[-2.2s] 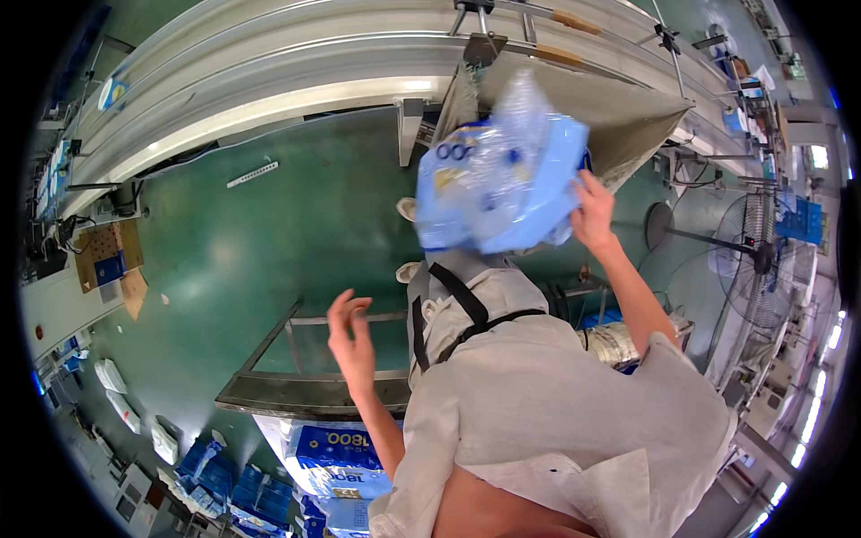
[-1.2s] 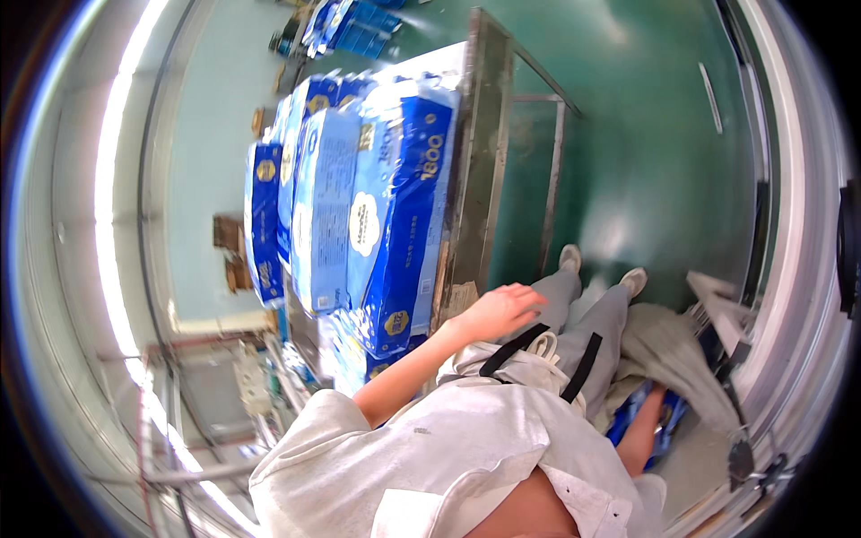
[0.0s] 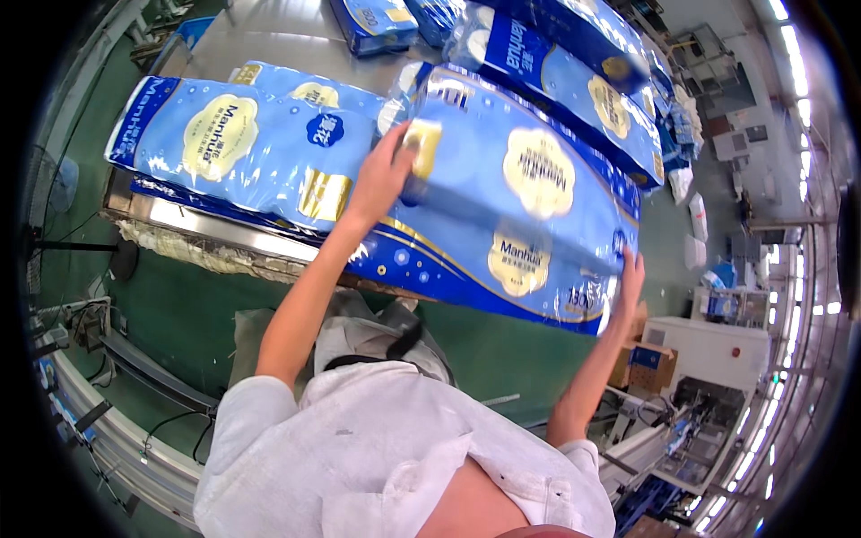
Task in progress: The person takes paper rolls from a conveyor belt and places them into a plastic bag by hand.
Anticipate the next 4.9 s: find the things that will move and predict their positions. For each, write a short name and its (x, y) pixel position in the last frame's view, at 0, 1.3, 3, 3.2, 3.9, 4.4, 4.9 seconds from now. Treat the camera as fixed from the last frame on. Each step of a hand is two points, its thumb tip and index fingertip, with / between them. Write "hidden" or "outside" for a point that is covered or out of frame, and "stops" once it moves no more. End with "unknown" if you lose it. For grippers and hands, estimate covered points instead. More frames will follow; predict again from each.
blue Manhua toilet paper bag: (518, 178) (595, 236) (496, 198) (496, 195) (539, 225) (636, 354) (636, 354)
pair of blue-wrapped paper rolls: hidden hidden (589, 155) (592, 150) (557, 180) (689, 490) outside
left hand: (411, 144)/(411, 128) (527, 203)/(531, 179) (465, 327)/(482, 306) (459, 327)/(473, 308) (455, 309)/(465, 293) (577, 402)/(585, 399) (536, 443)/(540, 451)
right hand: (629, 245)/(634, 239) (545, 220)/(563, 207) (542, 214)/(541, 187) (546, 198)/(541, 171) (516, 167)/(519, 149) (651, 433)/(670, 419) outside

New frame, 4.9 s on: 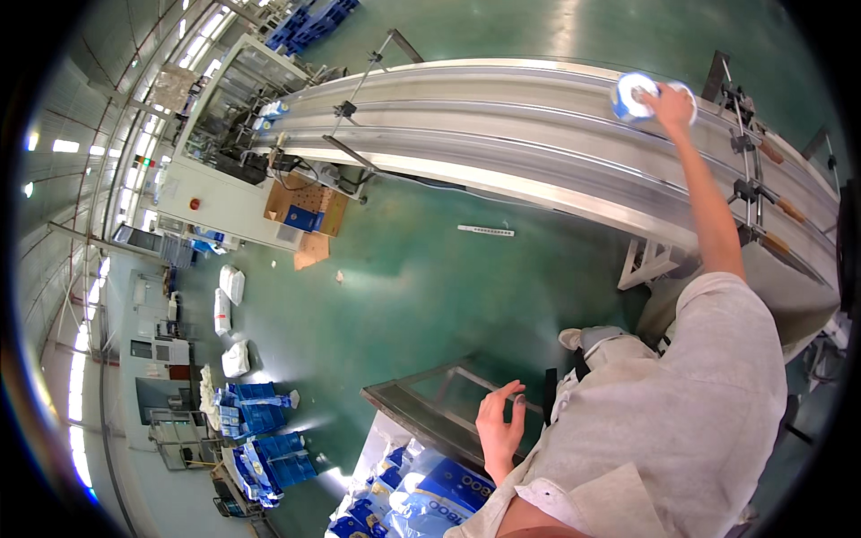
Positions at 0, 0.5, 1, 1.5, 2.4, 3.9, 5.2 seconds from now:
blue Manhua toilet paper bag: (420, 514) (420, 514) outside outside (418, 513) outside (413, 523)
pair of blue-wrapped paper rolls: (652, 101) (591, 141) hidden hidden hidden hidden hidden
pair of blue-wrapped paper rolls: outside outside outside outside (675, 159) hidden hidden
pair of blue-wrapped paper rolls: outside outside outside outside outside outside (649, 94)
left hand: (519, 400)/(515, 385) (479, 464)/(463, 460) outside outside (537, 382)/(533, 366) outside (525, 405)/(519, 390)
right hand: (641, 98)/(658, 91) (496, 236)/(489, 227) outside outside (670, 160)/(685, 148) outside (638, 91)/(658, 90)

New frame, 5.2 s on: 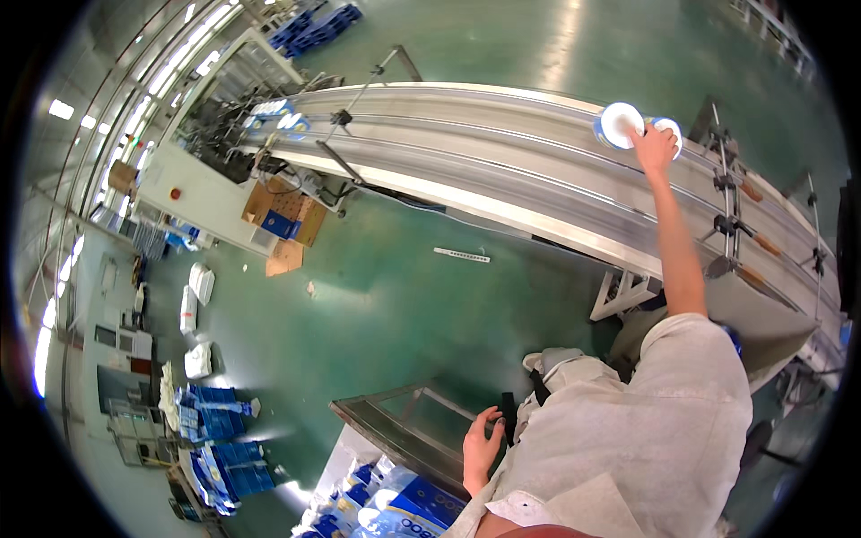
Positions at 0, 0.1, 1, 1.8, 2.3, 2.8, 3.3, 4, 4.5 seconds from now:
pair of blue-wrapped paper rolls: (638, 132) (647, 150) hidden hidden hidden hidden hidden hidden hidden
pair of blue-wrapped paper rolls: outside outside outside outside (604, 158) (629, 181) (618, 173) (557, 165) hidden
left hand: (499, 422)/(493, 408) (497, 421)/(488, 405) outside outside (406, 492)/(402, 480) (445, 409)/(438, 389) (452, 461)/(441, 446) (460, 454)/(446, 442) outside
right hand: (628, 128)/(647, 128) (639, 143)/(659, 146) outside outside (600, 167)/(617, 152) (621, 178)/(635, 177) (590, 148)/(584, 131) (617, 158)/(616, 127) (328, 392)/(318, 388)

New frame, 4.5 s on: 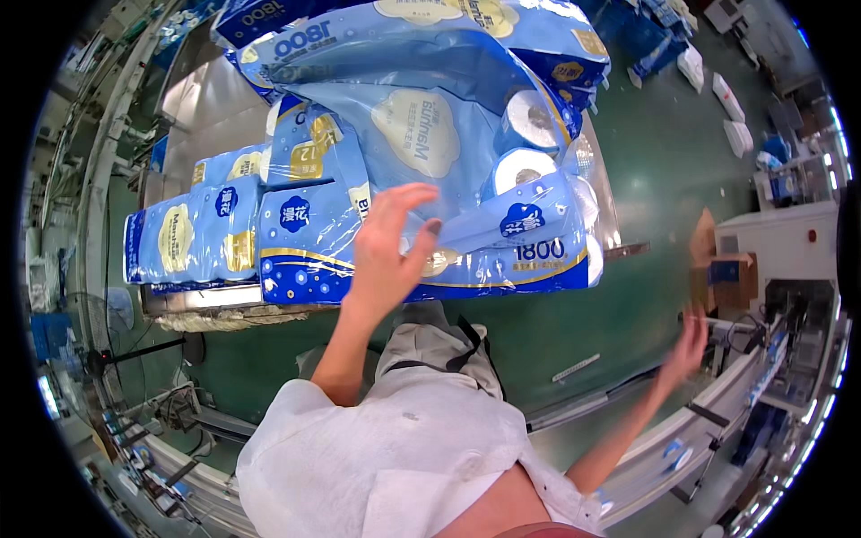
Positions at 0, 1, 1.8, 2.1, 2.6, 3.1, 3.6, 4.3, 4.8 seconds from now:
blue Manhua toilet paper bag: (417, 155) (488, 173) (618, 448) (589, 469) (640, 446) (633, 450) (596, 498) (324, 482) (403, 439)
pair of blue-wrapped paper rolls: (529, 148) (659, 348) outside outside outside (584, 536) outside hidden hidden
left hand: (442, 244)/(446, 206) (493, 311)/(498, 302) (623, 456)/(625, 451) (632, 464)/(634, 458) (651, 446)/(650, 444) (654, 441)/(661, 434) (614, 528)/(606, 524) (382, 480)/(375, 479) (410, 479)/(396, 484)
right hand: (683, 327)/(689, 314) (674, 347)/(681, 329) outside (554, 537)/outside (571, 526)/(569, 533) (557, 523)/outside (608, 470)/(611, 491) (302, 493)/(293, 489) (417, 415)/(415, 415)

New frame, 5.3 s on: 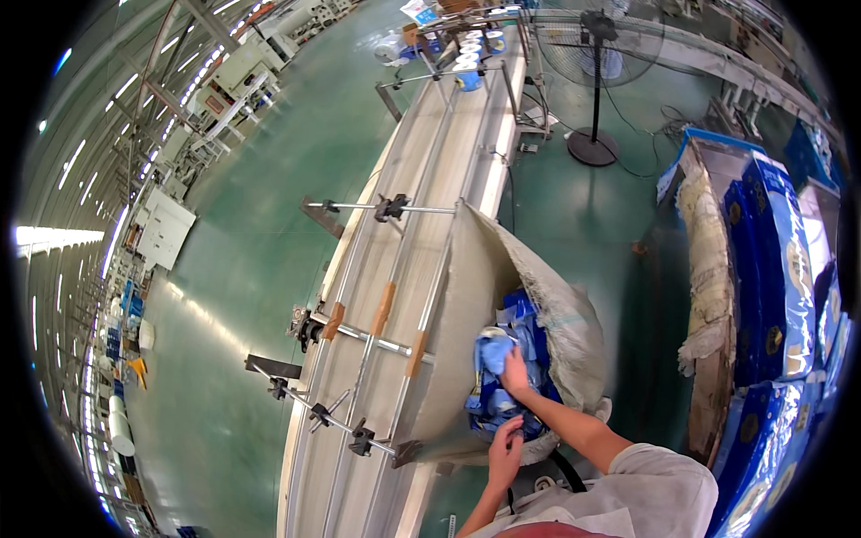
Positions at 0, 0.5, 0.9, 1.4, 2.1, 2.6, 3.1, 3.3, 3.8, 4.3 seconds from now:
blue Manhua toilet paper bag: (498, 370) (498, 408) (511, 394) (521, 324) hidden hidden hidden hidden hidden hidden
blue-wrapped paper roll: (495, 40) (495, 40) (495, 40) (495, 40) (502, 42) (506, 34) (511, 39) (506, 40) (477, 89) (403, 295)
left hand: (520, 436)/(521, 421) (507, 399)/(506, 400) (525, 374)/(518, 378) (586, 235)/(584, 239) (549, 199)/(552, 206) (570, 202)/(576, 207) (566, 198)/(565, 199) (566, 194)/(564, 195) (577, 216)/(578, 217) (580, 208)/(581, 210)
right hand: (502, 372)/(503, 364) (537, 402)/(530, 399) (633, 273)/(627, 260) (599, 177)/(595, 167) (500, 48)/(506, 39) (502, 43)/(510, 30) (509, 52)/(518, 35) (508, 53)/(507, 35) (494, 94)/(471, 91) (478, 87)/(458, 76)

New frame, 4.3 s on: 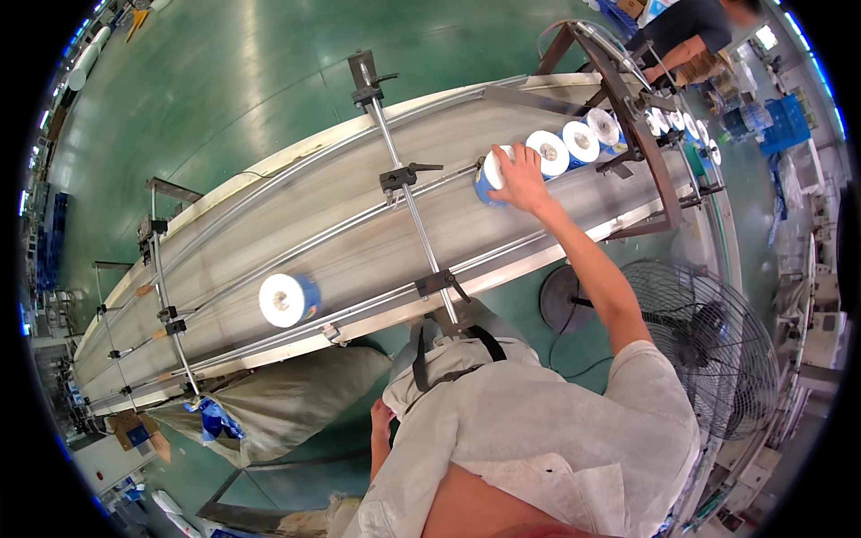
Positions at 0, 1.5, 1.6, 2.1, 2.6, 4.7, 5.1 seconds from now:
blue-wrapped paper roll: hidden hidden hidden hidden hidden (502, 126) (401, 151)
left hand: (387, 395)/(391, 392) (399, 380)/(402, 377) (395, 375)/(399, 372) (401, 366)/(405, 362) (394, 363)/(399, 358) (393, 377)/(397, 374) (392, 372)/(396, 371)
right hand: (491, 192)/(495, 147) (494, 190)/(493, 148) (503, 187)/(502, 146) (506, 176)/(499, 136) (513, 197)/(517, 156) (494, 127)/(489, 109) (518, 176)/(526, 149)

